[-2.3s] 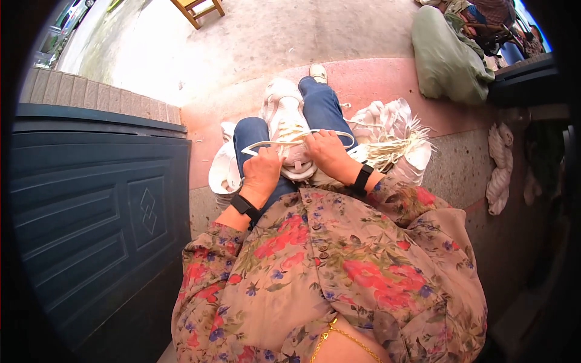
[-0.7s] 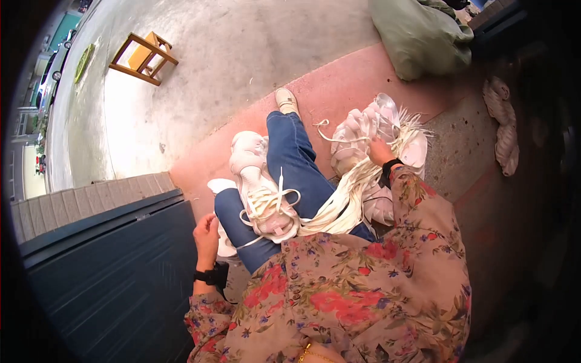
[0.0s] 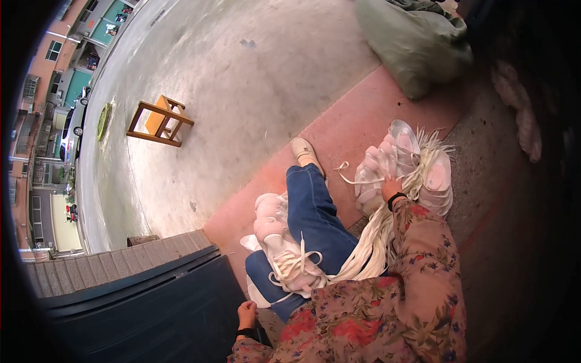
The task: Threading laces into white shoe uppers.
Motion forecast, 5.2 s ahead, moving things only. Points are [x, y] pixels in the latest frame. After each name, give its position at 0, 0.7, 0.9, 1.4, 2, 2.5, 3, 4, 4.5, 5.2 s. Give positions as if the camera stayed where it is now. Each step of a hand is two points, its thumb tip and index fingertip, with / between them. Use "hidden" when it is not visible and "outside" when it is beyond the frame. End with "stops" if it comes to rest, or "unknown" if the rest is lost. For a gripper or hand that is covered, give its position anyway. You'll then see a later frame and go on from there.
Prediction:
white shoe upper: hidden hidden hidden [230, 291] [255, 300] [272, 278] [288, 255] [286, 251] [278, 259] [283, 254]
stack of white shoe uppers: [257, 290] [262, 280] [264, 277] [231, 297] [249, 296] [242, 287] stops
white shoelace: [365, 181] [347, 206] [321, 216] [272, 265] [291, 246] [306, 231] [321, 225] [342, 215] [333, 224] [326, 218]
left hand: [255, 303]/[255, 303] [264, 286]/[252, 283] [261, 282]/[252, 281] [219, 300]/[222, 304] [231, 281]/[238, 279] [248, 271]/[245, 267] [300, 272]/[289, 259] [304, 275]/[302, 269] [291, 271]/[282, 262] [284, 249]/[278, 253]
right hand: [385, 188]/[385, 186] [367, 206]/[353, 193] [367, 234]/[338, 209] [276, 275]/[277, 272] [270, 268]/[267, 259] [295, 241]/[296, 246] [306, 201]/[295, 200] [320, 231]/[312, 240] [302, 244]/[305, 233] [308, 240]/[311, 230]

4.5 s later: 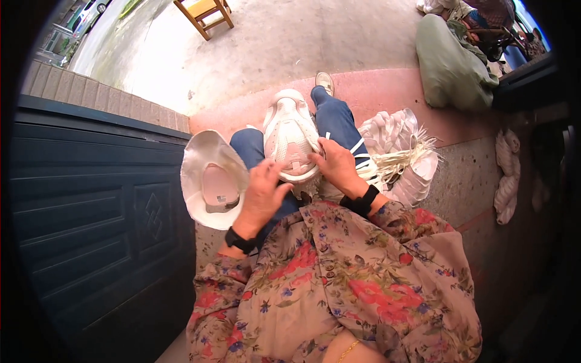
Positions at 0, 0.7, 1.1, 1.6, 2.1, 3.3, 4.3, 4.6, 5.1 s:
white shoe upper: [291, 145] [294, 148] [295, 141] [298, 131] [298, 131] [300, 150] stops
white shoelace: [354, 148] [347, 141] [327, 149] [332, 148] [338, 147] [317, 134] [308, 123] [300, 130] [299, 127]
left hand: [282, 182]/[279, 165] [285, 155]/[275, 158] [292, 156]/[285, 155] [306, 141]/[316, 138] [322, 170]/[324, 164] [295, 131]/[289, 131] stops
right hand: [311, 156]/[319, 146] [315, 158]/[323, 149] [306, 179]/[298, 171] [306, 192]/[307, 187] [358, 105]/[351, 110] [328, 130]/[328, 129] [314, 120]/[315, 123] [307, 127]/[307, 128] [307, 130]/[307, 128]

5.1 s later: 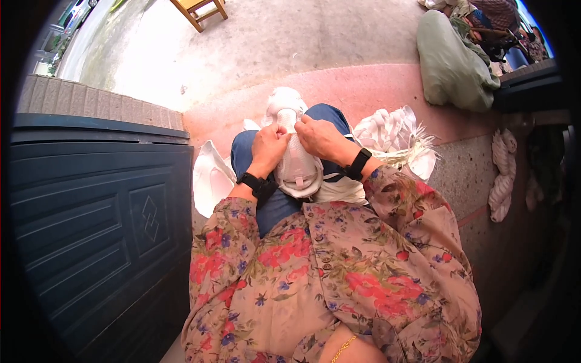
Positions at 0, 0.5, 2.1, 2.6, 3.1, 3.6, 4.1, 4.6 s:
white shoelace: [294, 131] [285, 133] [310, 126] [311, 128] [283, 132] [288, 134] stops
left hand: [289, 135]/[284, 133] [283, 140]/[278, 132] [222, 175]/[223, 169] [305, 203]/[302, 201] [97, 163]/[97, 159] [261, 151]/[265, 154] [269, 139]/[268, 139] [275, 137]/[272, 138]
right hand: [302, 135]/[303, 132] [295, 130]/[290, 128] [538, 119]/[537, 105] [553, 136]/[550, 136] [394, 106]/[387, 110] [313, 133]/[314, 136] [313, 136]/[316, 137] [308, 130]/[310, 132]

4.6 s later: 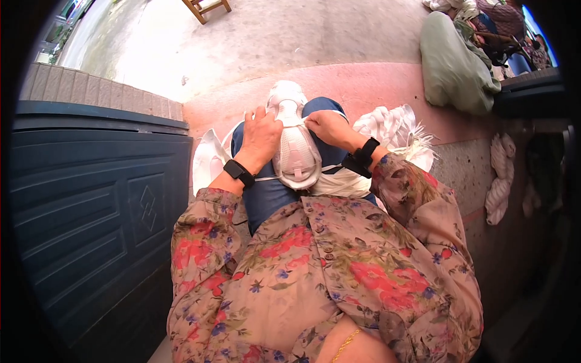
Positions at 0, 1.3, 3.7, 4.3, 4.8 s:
left hand: [276, 128]/[273, 129] [280, 134]/[274, 134] [316, 151]/[314, 147] [298, 135]/[298, 138] [280, 124]/[278, 120]
right hand: [309, 123]/[311, 125] [304, 122]/[306, 122] [320, 125]/[316, 129] [301, 131]/[294, 126] [302, 112]/[292, 113]

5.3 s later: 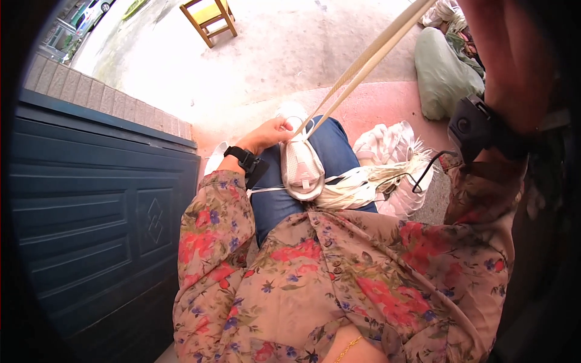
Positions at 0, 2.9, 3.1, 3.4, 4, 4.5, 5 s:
white shoelace: [331, 94] [304, 105] [300, 133] [297, 145] stops
left hand: [292, 138]/[292, 132] [283, 107]/[290, 110] [123, 120]/[123, 134] [136, 158]/[137, 163] [279, 154]/[278, 152] [278, 152]/[278, 153] [291, 156]/[281, 155]

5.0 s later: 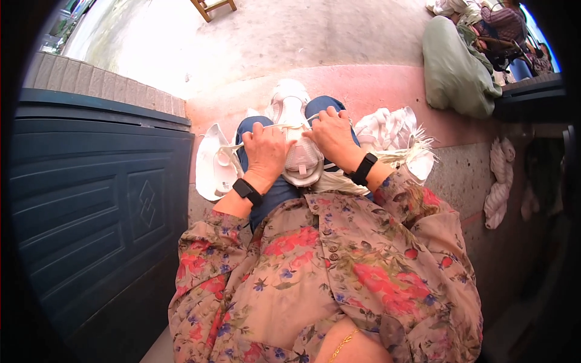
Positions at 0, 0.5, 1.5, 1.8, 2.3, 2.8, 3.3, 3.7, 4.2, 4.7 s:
white shoelace: [293, 128] [295, 128] [349, 114] [322, 121] [284, 128] [322, 118] [333, 97] [292, 131] stops
left hand: [288, 139]/[277, 138] [279, 139]/[278, 136] [311, 118]/[310, 111] [278, 121]/[281, 109] [275, 129]/[272, 128] [262, 122]/[260, 117] [272, 82]/[282, 88] [138, 130]/[142, 130] [278, 141]/[277, 138] [272, 139]/[270, 140]
right hand: [312, 133]/[318, 132] [317, 132]/[315, 130] [453, 25]/[442, 25] [444, 30]/[428, 36] [291, 134]/[291, 137] [441, 37]/[449, 65] unknown

